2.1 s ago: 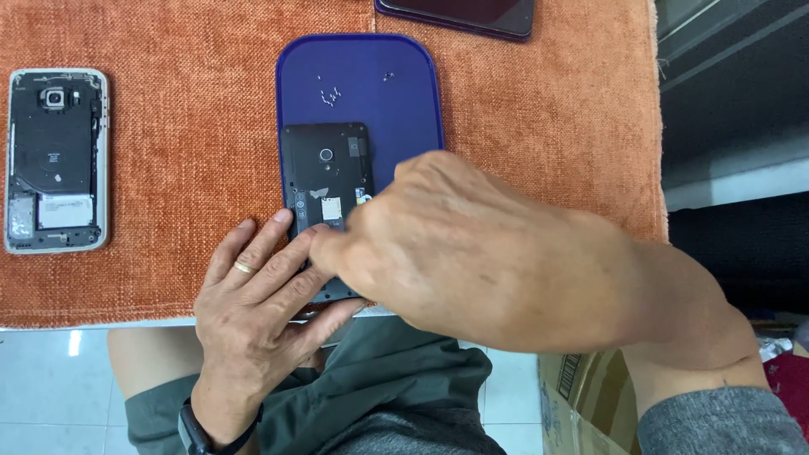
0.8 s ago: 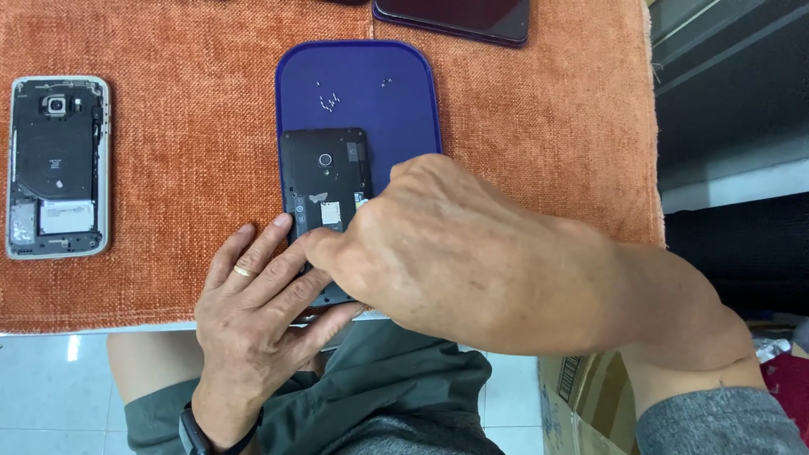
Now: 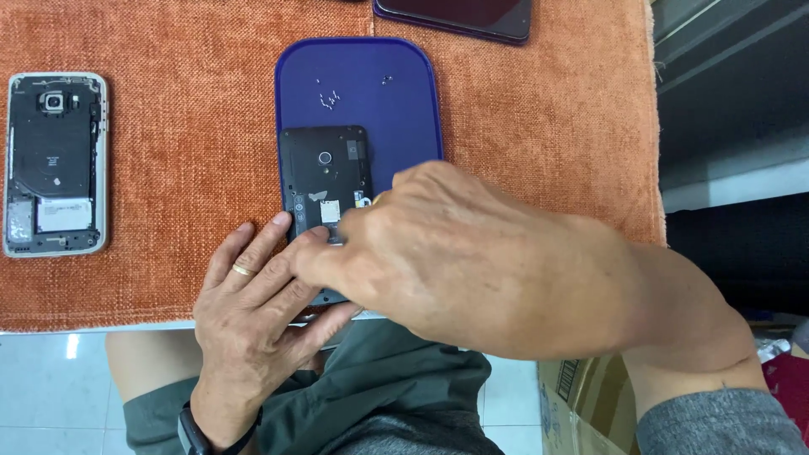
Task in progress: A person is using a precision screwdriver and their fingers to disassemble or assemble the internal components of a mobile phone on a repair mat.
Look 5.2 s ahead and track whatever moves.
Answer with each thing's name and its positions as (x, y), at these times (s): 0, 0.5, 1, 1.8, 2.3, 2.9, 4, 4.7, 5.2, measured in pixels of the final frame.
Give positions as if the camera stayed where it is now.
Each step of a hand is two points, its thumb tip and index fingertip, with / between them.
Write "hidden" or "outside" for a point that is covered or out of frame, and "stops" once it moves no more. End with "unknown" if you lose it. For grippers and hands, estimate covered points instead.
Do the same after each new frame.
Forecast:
right hand: (366, 263)/(330, 271) (343, 263)/(372, 273) (359, 265)/(332, 274) (369, 263)/(358, 274) (345, 262)/(335, 263) (356, 253)/(311, 251) (385, 253)/(382, 256) (358, 255)/(342, 253) (340, 275)/(334, 265)

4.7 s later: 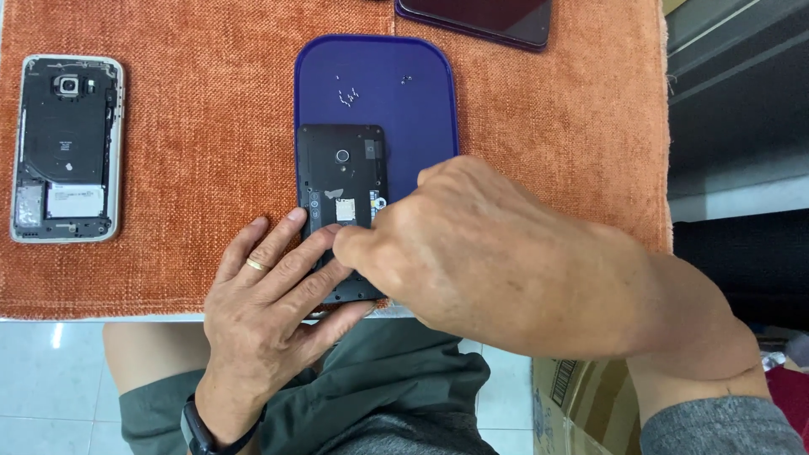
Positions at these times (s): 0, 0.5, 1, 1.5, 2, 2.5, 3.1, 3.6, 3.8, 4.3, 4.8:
gold precision screwdriver: hidden hidden hidden hidden (425, 246) (556, 66) (543, 67) (489, 26) (486, 26) (469, 35) (473, 49)
tiny screw: (410, 78) (410, 78) (410, 78) (410, 78) (410, 78) (410, 78) (410, 78) (410, 78) (410, 78) (410, 78) (418, 99)
left hand: (374, 296)/(356, 252) (373, 297)/(351, 255) (373, 296)/(352, 254) (371, 299)/(353, 255) (373, 305)/(351, 264) stops
right hand: (377, 253)/(361, 251) (359, 273)/(355, 263) (370, 273)/(381, 278) (383, 265)/(365, 275) (393, 269)/(434, 266) (528, 55)/outside (517, 70)/(538, 28) (484, 10)/outside (477, 16)/outside (462, 25)/outside (465, 34)/outside

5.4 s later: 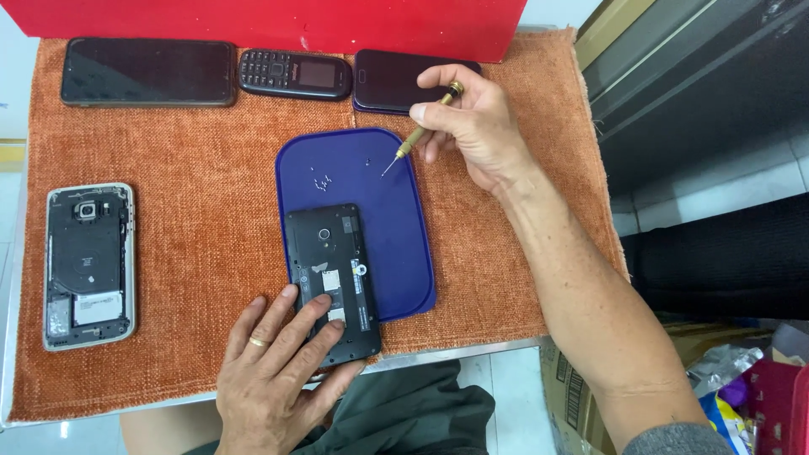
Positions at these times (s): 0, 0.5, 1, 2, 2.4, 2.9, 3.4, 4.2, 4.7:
gold precision screwdriver: (421, 129) (418, 134) (398, 156) (385, 181) (389, 183) (383, 192) (380, 195) (377, 207) (378, 211)
tiny screw: (382, 176) (378, 184) (356, 220) (352, 247) (360, 248) (359, 250) (358, 251) hidden hidden
left hand: (366, 357)/(340, 326) (361, 367)/(306, 337) (341, 367)/(290, 338) (354, 374)/(305, 345) (389, 359)/(354, 320) stops
right hand: (410, 115)/(417, 87) (404, 115)/(415, 85) (381, 138)/(391, 111) (365, 161)/(369, 128) (373, 166)/(370, 134) (367, 183)/(362, 152) (365, 189)/(357, 156) (360, 204)/(349, 174) (355, 219)/(342, 192)

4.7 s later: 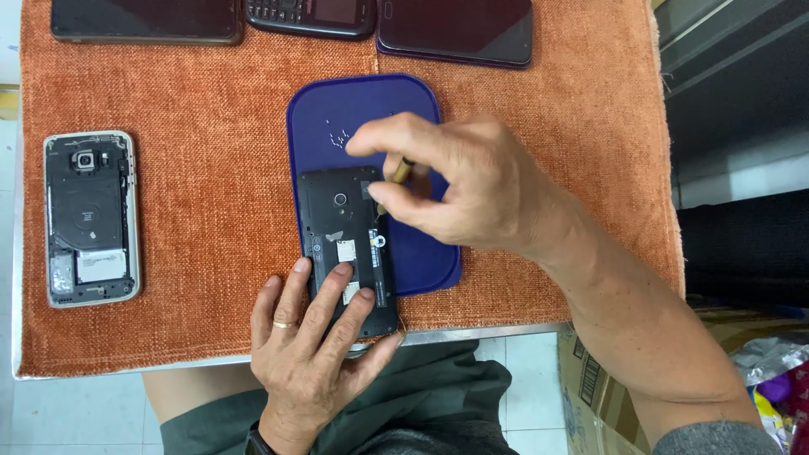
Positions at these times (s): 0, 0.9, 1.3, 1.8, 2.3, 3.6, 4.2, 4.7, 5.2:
right hand: (373, 183)/(358, 149) (355, 192)/(335, 214) (344, 210)/(337, 208) (343, 205)/(307, 201) (341, 209)/(334, 184) (363, 213)/(322, 214) (355, 211)/(323, 217) (359, 219)/(313, 219) (361, 199)/(325, 194)

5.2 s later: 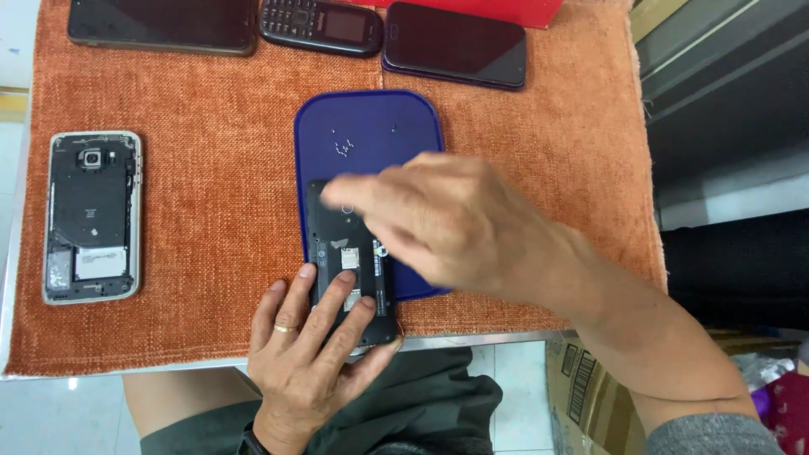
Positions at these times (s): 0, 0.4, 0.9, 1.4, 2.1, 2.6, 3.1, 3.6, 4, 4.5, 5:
right hand: (365, 200)/(335, 191) (356, 211)/(328, 201) (365, 198)/(329, 218) (355, 191)/(340, 189) (368, 220)/(332, 208) (361, 205)/(347, 172) (368, 210)/(323, 204) (363, 202)/(329, 211) (369, 205)/(329, 206) (371, 196)/(330, 202) (356, 203)/(344, 178)

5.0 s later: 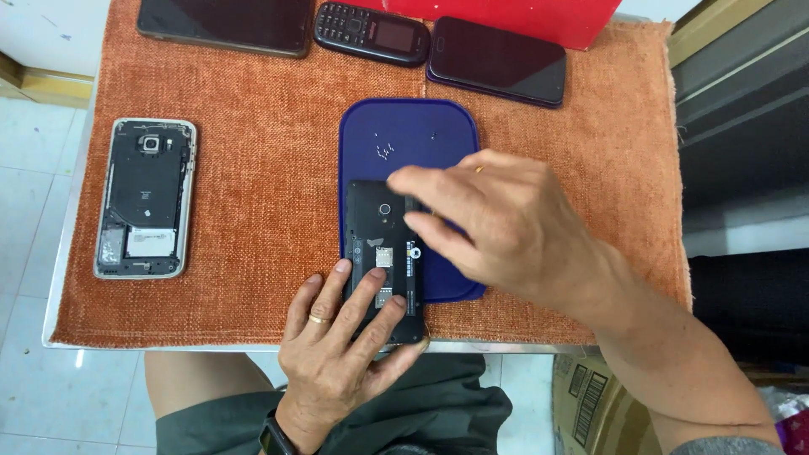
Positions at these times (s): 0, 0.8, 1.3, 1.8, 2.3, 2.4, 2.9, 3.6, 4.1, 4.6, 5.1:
left hand: (426, 339)/(402, 304) (397, 350)/(371, 308) (420, 348)/(395, 305) (406, 368)/(383, 303) (319, 317)/(340, 281) (342, 321)/(350, 285) (402, 346)/(388, 296) (424, 361)/(390, 315) (421, 350)/(405, 307) stops
right hand: (401, 204)/(397, 179) (406, 211)/(384, 188) (415, 211)/(379, 211) (407, 209)/(390, 179) (402, 204)/(388, 184) (408, 202)/(384, 185) (403, 204)/(394, 183) (415, 214)/(379, 205) (398, 214)/(400, 185) (409, 209)/(394, 195) (412, 209)/(384, 195)

